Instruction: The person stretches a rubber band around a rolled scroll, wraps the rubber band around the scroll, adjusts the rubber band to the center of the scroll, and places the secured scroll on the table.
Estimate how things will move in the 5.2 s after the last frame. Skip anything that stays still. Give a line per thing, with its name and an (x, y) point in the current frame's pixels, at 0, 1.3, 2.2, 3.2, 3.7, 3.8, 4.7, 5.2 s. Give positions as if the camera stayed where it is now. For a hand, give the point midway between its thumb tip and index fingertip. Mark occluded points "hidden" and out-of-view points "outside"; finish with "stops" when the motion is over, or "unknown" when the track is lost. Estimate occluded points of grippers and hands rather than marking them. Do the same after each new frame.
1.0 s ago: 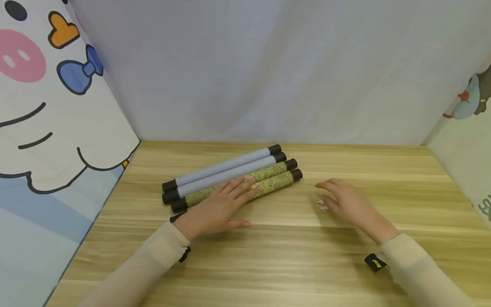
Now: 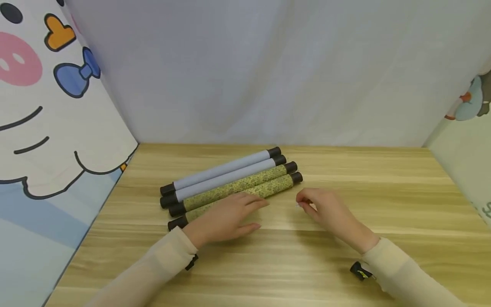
white rubber band: (299, 203) (270, 225) (278, 221) (283, 219) (288, 228) (285, 226) (293, 220) (298, 218)
left hand: (262, 209) (255, 213) (264, 237) (276, 227) (282, 250) (282, 249) (244, 194) (234, 198)
right hand: (291, 201) (270, 226) (277, 214) (273, 215) (274, 201) (272, 207) (284, 217) (289, 217)

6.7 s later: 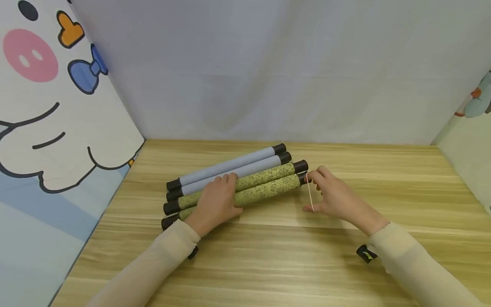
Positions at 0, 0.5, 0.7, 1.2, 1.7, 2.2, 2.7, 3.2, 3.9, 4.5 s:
green patterned rolled scroll: (239, 190) (244, 192) (248, 190) (253, 189) (248, 191) (242, 195) (244, 190) (244, 189) (245, 191) (248, 193)
white rubber band: (310, 193) (313, 177) (313, 174) (315, 174) (309, 187) (304, 190) (304, 181) (302, 181) (302, 184) (307, 182)
left hand: (235, 194) (239, 194) (244, 192) (248, 190) (244, 192) (239, 194) (241, 189) (241, 189) (242, 190) (245, 191)
right hand: (298, 193) (296, 176) (296, 170) (300, 166) (312, 163) (309, 172) (308, 166) (307, 168) (299, 181) (302, 163)

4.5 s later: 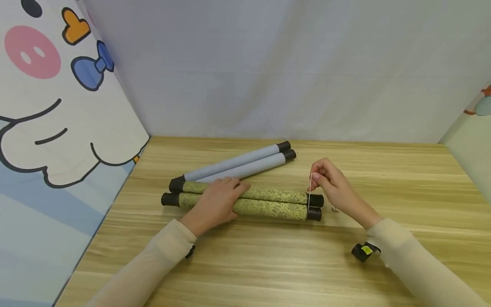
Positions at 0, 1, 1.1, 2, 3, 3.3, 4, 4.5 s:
green patterned rolled scroll: (245, 200) (252, 209) (252, 210) (250, 207) (241, 196) (238, 195) (243, 192) (245, 198)
white rubber band: (309, 195) (320, 216) (319, 218) (309, 201) (304, 193) (304, 193) (317, 185) (312, 206)
right hand: (305, 174) (307, 187) (307, 184) (299, 175) (290, 185) (295, 185) (303, 176) (309, 180)

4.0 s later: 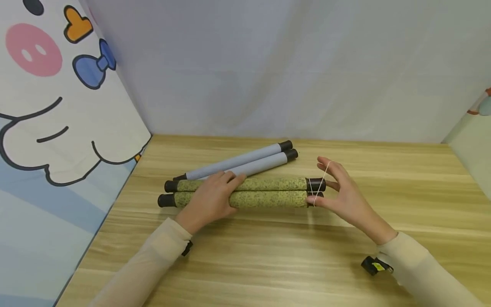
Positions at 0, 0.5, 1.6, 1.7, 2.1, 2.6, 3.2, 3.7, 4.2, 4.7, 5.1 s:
green patterned rolled scroll: (243, 193) (246, 199) (242, 201) (242, 200) (241, 199) (242, 200) (247, 207) (247, 206) (245, 206) (241, 201) (240, 199)
white rubber band: (318, 187) (313, 208) (308, 209) (309, 209) (308, 207) (311, 209) (316, 212) (309, 218) (307, 213) (304, 204) (303, 200)
left hand: (240, 191) (241, 196) (238, 197) (238, 197) (237, 196) (239, 198) (243, 203) (241, 203) (240, 203) (239, 199) (236, 197)
right hand: (304, 177) (310, 182) (312, 190) (313, 190) (305, 197) (303, 194) (300, 186) (294, 196) (311, 184) (313, 196) (310, 196)

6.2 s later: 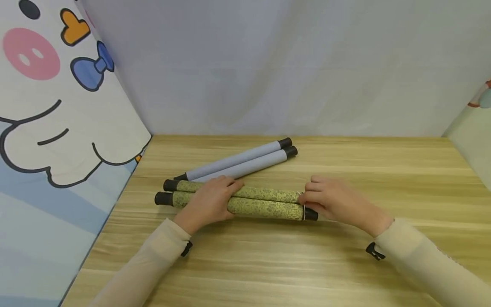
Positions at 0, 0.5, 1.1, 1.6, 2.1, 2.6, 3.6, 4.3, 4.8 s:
green patterned rolled scroll: (240, 200) (239, 196) (244, 190) (236, 189) (237, 191) (238, 191) (250, 194) (254, 197) (273, 193)
white rubber band: (303, 207) (304, 199) (301, 194) (299, 189) (298, 192) (300, 191) hidden hidden hidden
left hand: (237, 196) (235, 193) (240, 189) (235, 187) (235, 189) (237, 189) (247, 193) (250, 197) (235, 190)
right hand: (295, 202) (298, 204) (289, 201) (309, 186) (299, 187) (300, 187) (276, 197) (280, 198) (292, 192)

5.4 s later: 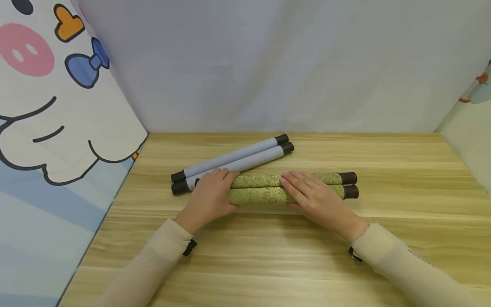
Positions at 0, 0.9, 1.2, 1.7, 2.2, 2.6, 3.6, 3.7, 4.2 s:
green patterned rolled scroll: (275, 188) (273, 190) (274, 190) (270, 188) (267, 185) (266, 178) (271, 186) stops
white rubber band: hidden (293, 191) (293, 191) (284, 188) (275, 185) (273, 178) (278, 186) stops
left hand: (236, 188) (235, 189) (236, 189) (232, 188) (226, 186) (227, 184) (233, 188) stops
right hand: (279, 188) (285, 190) (288, 190) (289, 187) (303, 181) (302, 173) (302, 182) stops

